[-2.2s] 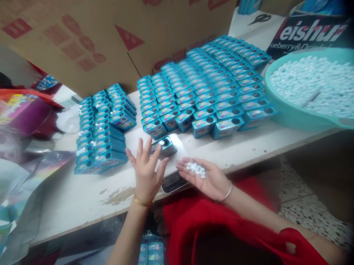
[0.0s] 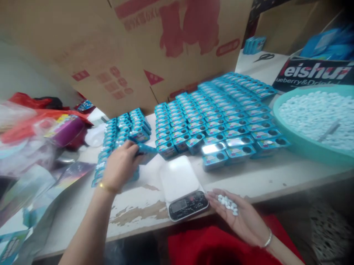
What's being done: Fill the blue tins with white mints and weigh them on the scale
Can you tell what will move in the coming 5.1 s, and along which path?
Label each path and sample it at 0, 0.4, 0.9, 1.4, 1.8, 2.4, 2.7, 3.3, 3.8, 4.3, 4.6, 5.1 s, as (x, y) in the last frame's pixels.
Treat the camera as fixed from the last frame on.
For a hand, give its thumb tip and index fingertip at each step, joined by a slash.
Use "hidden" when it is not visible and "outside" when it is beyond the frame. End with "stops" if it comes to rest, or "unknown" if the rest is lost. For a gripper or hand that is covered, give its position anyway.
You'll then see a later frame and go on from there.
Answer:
blue mint tin: (144, 153) (177, 171) (173, 174) (173, 174) (173, 174) (173, 174) (173, 174) (173, 174) (172, 173) (175, 171) (174, 174) (178, 181)
handful of white mints: (228, 204) (230, 209) (235, 223) (228, 218) (205, 194) (217, 198) (234, 201) (226, 205) (215, 205) (201, 191) (199, 191) (196, 187)
left hand: (144, 154)/(139, 156) (179, 175)/(177, 166) (230, 220)/(229, 216) (222, 215)/(220, 213) (192, 189)/(196, 188) (174, 173)/(177, 174) (162, 176)/(161, 178) (163, 178)/(163, 172) (176, 179)/(168, 163) (175, 186)/(182, 177) (174, 186)/(178, 177) (176, 186)/(176, 175)
right hand: (220, 194)/(215, 190) (224, 199)/(216, 195) (221, 204)/(218, 202) (216, 202)/(216, 199) (202, 185)/(196, 182) (213, 189)/(207, 186) (227, 194)/(222, 187) (218, 197)/(215, 191) (206, 196)/(202, 192) (196, 180)/(192, 176) (194, 181)/(192, 179) (193, 177)/(190, 177)

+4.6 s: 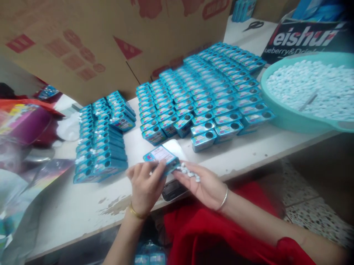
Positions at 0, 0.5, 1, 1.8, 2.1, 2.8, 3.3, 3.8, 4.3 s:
blue mint tin: (161, 159) (167, 165) (135, 156) (131, 129) stops
blue mint tin: (123, 122) (123, 122) (123, 122) (123, 122) (121, 121) (127, 135) (162, 154) stops
handful of white mints: (189, 172) (185, 169) (192, 171) (199, 180) (198, 179) (205, 174) (216, 177) (214, 178) (206, 176)
left hand: (163, 171)/(166, 161) (165, 170)/(165, 160) (139, 161)/(135, 152) (131, 131)/(129, 124) (117, 125)/(121, 115) (123, 141)/(118, 138) (156, 151)/(151, 139) (130, 170)/(128, 166) (152, 173)/(147, 161)
right hand: (184, 163)/(181, 161) (181, 159)/(179, 160) (187, 163)/(185, 164) (194, 173)/(193, 176) (194, 171)/(192, 175) (200, 166)/(198, 169) (208, 171)/(206, 170) (208, 171)/(202, 167) (201, 169)/(196, 167)

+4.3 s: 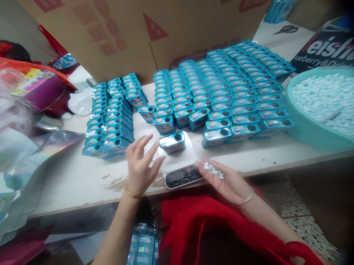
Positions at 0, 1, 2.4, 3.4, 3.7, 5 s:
blue mint tin: (172, 143) (172, 143) (172, 143) (180, 147) (176, 142) (177, 151)
handful of white mints: (213, 170) (203, 169) (225, 170) (215, 168) (203, 161) (204, 163)
left hand: (163, 156)/(161, 144) (194, 167)/(196, 168) (161, 139)/(161, 139) (178, 151)/(180, 140) (177, 155)/(183, 146) (175, 155)/(178, 145)
right hand: (210, 163)/(204, 160) (197, 158)/(190, 156) (221, 162)/(216, 160) (210, 157)/(204, 156) (197, 151)/(193, 147) (200, 154)/(193, 151)

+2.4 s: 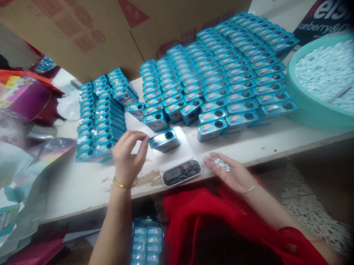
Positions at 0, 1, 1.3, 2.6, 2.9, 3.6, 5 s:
blue mint tin: (164, 140) (172, 146) (166, 142) (169, 150) (167, 142) (166, 141) (133, 101)
handful of white mints: (222, 164) (211, 164) (196, 159) (197, 161) (213, 161) (222, 161) hidden
left hand: (148, 140)/(148, 141) (170, 150)/(170, 139) (168, 155)/(173, 146) (167, 155)/(168, 144) (171, 147)/(165, 137) (149, 142)/(146, 136) (127, 94)/(128, 94)
right hand: (218, 156)/(212, 154) (204, 153)/(198, 152) (190, 149)/(185, 145) (193, 151)/(185, 149) (208, 153)/(201, 151) (218, 155)/(213, 152) unknown

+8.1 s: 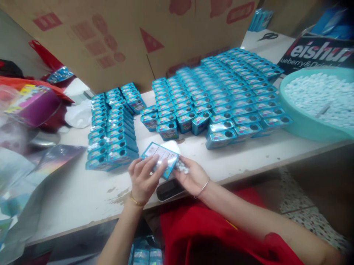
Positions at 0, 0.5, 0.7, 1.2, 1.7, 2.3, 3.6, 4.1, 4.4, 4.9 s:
handful of white mints: (182, 167) (199, 163) (207, 164) (210, 170) (207, 170) (197, 172) (216, 171) stops
left hand: (158, 168)/(169, 162) (163, 163)/(155, 153) (163, 164)/(152, 151) (140, 166)/(134, 157) (149, 169)/(141, 158) (195, 184)/(200, 182) (159, 165)/(151, 150) (146, 161)/(138, 148) (148, 161)/(139, 147) (160, 163)/(153, 146)
right hand: (178, 156)/(172, 152) (195, 155)/(191, 153) (204, 157)/(200, 154) (208, 162)/(203, 159) (204, 163)/(197, 160) (193, 163)/(186, 160) (215, 164)/(210, 162) stops

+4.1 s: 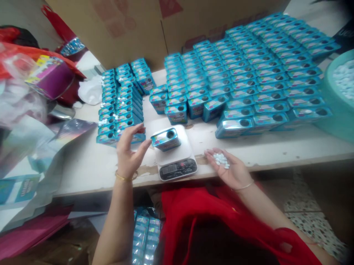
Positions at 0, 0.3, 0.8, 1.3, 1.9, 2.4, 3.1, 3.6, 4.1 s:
blue mint tin: (159, 102) (159, 102) (159, 102) (159, 102) (155, 95) (143, 97) (166, 137) (166, 137) (184, 127)
blue mint tin: (165, 139) (165, 139) (167, 137) (209, 114) (208, 116) stops
left hand: (151, 140)/(144, 125) (152, 140)/(145, 125) (164, 144)/(159, 126) (212, 120)/(213, 107) (157, 104)/(160, 97) (146, 102)/(143, 104) (153, 129)/(149, 122) (150, 130)/(147, 127) (185, 133)/(186, 121)

